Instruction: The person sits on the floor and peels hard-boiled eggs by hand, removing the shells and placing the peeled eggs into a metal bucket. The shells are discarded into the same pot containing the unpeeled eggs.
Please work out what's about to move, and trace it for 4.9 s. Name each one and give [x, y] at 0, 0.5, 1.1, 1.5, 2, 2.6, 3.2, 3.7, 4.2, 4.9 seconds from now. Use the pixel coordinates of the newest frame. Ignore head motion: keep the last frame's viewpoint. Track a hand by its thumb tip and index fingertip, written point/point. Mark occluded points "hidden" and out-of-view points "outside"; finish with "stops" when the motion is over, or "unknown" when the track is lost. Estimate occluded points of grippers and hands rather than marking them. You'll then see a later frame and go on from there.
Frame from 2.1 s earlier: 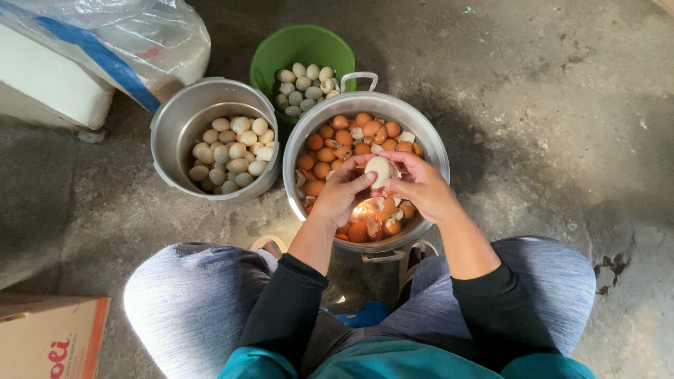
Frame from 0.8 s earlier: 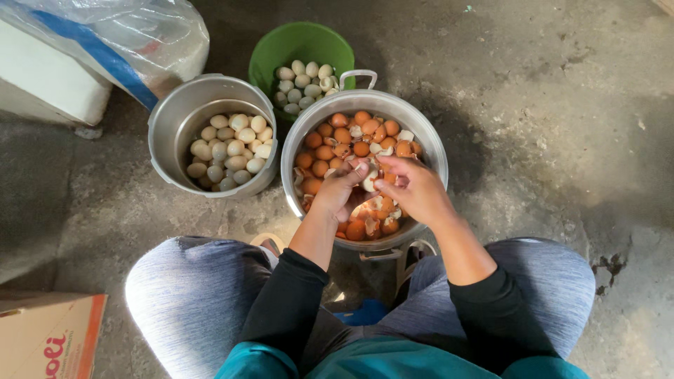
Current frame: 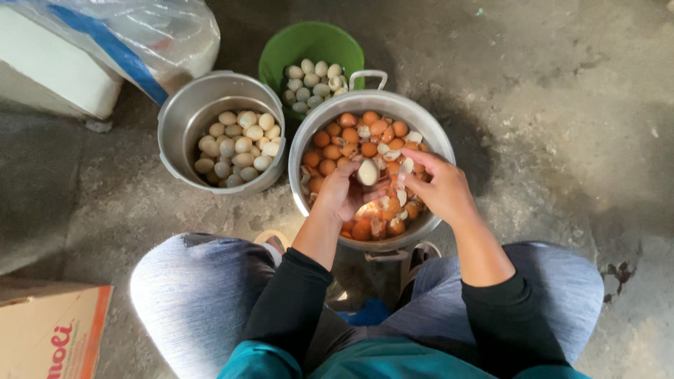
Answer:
brown-shelled boiled egg: hidden hidden hidden hidden hidden [371, 221] [378, 204] [372, 225] [399, 170] [403, 168]
left hand: [358, 159]/[374, 159] [339, 162]/[337, 151] [289, 133]/[279, 124] [291, 135]/[283, 126] [332, 139]/[325, 130] [346, 143]/[342, 135] [350, 154]/[346, 146] [358, 163]/[353, 148] [410, 191]/[400, 153] [408, 185]/[404, 146]
right hand: [401, 173]/[404, 151] [351, 199]/[349, 190] [326, 141]/[317, 150] [362, 210]/[361, 209] [362, 224]/[362, 211] [367, 224]/[377, 218] [368, 210]/[376, 195] [363, 225]/[374, 216] [411, 167]/[412, 158] [415, 174]/[412, 154]

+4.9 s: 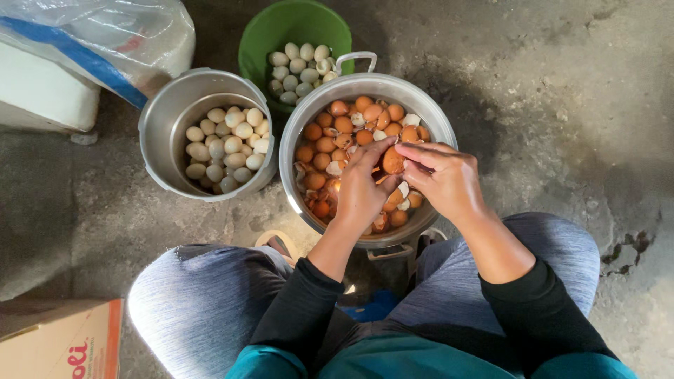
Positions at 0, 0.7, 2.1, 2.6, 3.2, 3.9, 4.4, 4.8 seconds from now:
brown-shelled boiled egg: [394, 160] [387, 161] [276, 302] [367, 175] [379, 175] [367, 176] stops
left hand: [401, 177]/[392, 137] [396, 178]/[385, 137] [282, 323]/[273, 283] [377, 191]/[366, 155] [388, 190]/[377, 153] [377, 191]/[364, 155] stops
right hand: [407, 166]/[401, 145] [403, 165]/[398, 147] [389, 169]/[385, 159] [397, 168]/[390, 156] [390, 177]/[389, 161] [386, 177]/[378, 161] [386, 180]/[378, 164] [381, 184]/[375, 167]

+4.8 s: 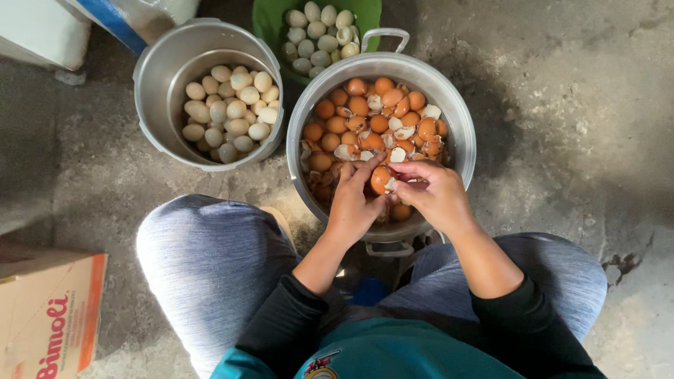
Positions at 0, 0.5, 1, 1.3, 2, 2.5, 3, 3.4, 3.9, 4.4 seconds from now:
left hand: [389, 198]/[382, 152] [391, 195]/[379, 155] [387, 193]/[381, 161] [390, 193]/[385, 165] [376, 187]/[375, 161] [378, 187]/[375, 162] [369, 176]/[379, 164] [363, 175]/[381, 164] [394, 201]/[380, 170] [390, 199]/[382, 168]
right hand: [396, 186]/[393, 166] [401, 177]/[400, 163] [402, 177]/[395, 159] [395, 179]/[390, 161] [412, 173]/[405, 158] [399, 189]/[391, 161] [395, 189]/[389, 155] [403, 186]/[392, 160] [399, 191]/[391, 167] [413, 177]/[410, 160]

